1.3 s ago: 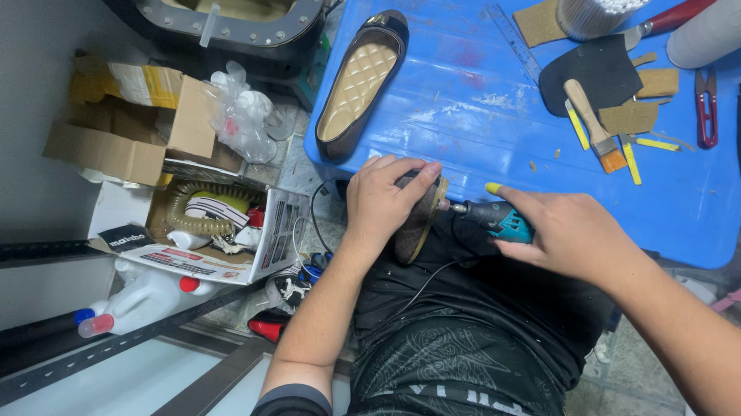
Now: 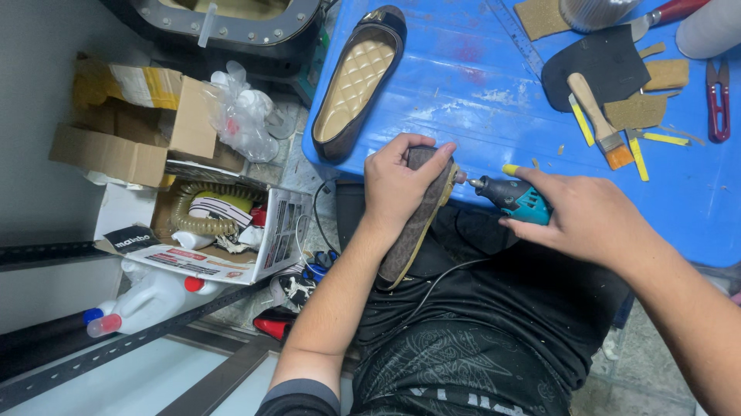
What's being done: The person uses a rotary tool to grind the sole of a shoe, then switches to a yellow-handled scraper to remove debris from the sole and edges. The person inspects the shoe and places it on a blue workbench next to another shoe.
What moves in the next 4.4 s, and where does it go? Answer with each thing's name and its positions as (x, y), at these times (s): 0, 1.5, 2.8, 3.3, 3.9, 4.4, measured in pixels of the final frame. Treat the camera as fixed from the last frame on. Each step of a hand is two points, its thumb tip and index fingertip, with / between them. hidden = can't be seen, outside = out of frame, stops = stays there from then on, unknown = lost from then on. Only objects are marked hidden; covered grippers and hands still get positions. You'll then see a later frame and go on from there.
teal and black rotary tool: (524, 201) (520, 210) (521, 206) (516, 211) (514, 217) (523, 208)
right hand: (505, 227)/(513, 172) (503, 233)/(508, 178) (502, 229)/(510, 174) (502, 233)/(507, 181) (500, 238)/(502, 185) (505, 234)/(510, 177)

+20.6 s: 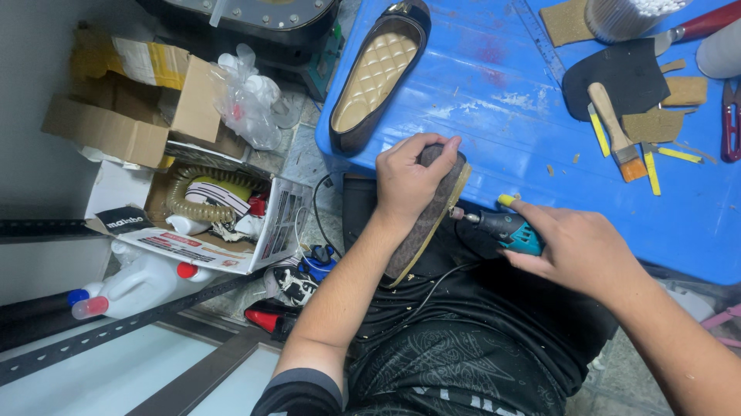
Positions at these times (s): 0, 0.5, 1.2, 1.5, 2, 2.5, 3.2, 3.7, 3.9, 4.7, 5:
brown patterned flat shoe: (428, 216) (426, 215) (452, 225) (433, 212) (399, 200) (393, 198) (400, 192) (457, 133) (472, 115) (485, 120) (485, 124)
teal and black rotary tool: (520, 233) (523, 235) (540, 204) (517, 198) (505, 193) (507, 195) (511, 194) (647, 183) (631, 191) (560, 209) (555, 208)
left hand: (457, 143)/(446, 140) (449, 140)/(442, 140) (459, 241)/(462, 195) (454, 227)/(420, 173) (402, 196)/(400, 174) (384, 179)/(377, 177) (420, 191)/(387, 121) (442, 219)/(380, 168) (460, 201)/(416, 176) (475, 160)/(479, 151) (476, 165)/(481, 155)
right hand: (508, 255)/(508, 198) (506, 257)/(512, 199) (527, 198)/(519, 172) (507, 200)/(492, 153) (495, 197)/(479, 150) (498, 196)/(486, 146) (512, 190)/(490, 151) (643, 188)/(641, 150) (587, 207)/(608, 166) (538, 232)/(551, 183) (535, 231)/(547, 181)

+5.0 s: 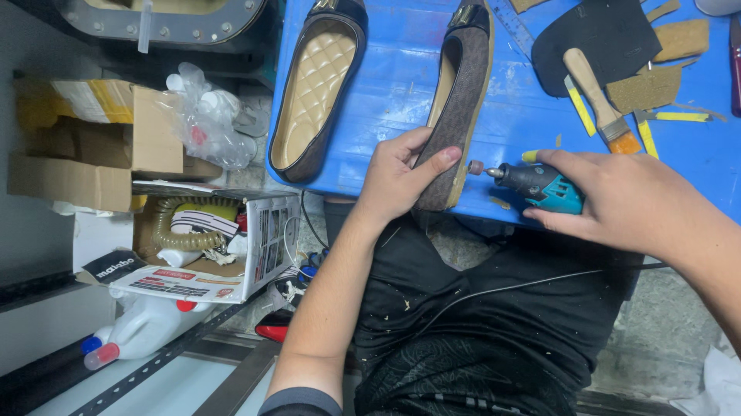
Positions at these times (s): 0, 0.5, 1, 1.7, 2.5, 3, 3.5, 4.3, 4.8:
teal and black rotary tool: (550, 188) (547, 188) (541, 197) (539, 193) (535, 204) (530, 211) (533, 207) (526, 218) (542, 191)
right hand: (529, 218)/(538, 158) (531, 216)/(539, 159) (523, 226)/(529, 164) (522, 220)/(526, 159) (513, 233)/(517, 168) (510, 239)/(510, 176) (509, 233)/(511, 169) (511, 244)/(509, 179) (520, 220)/(532, 154)

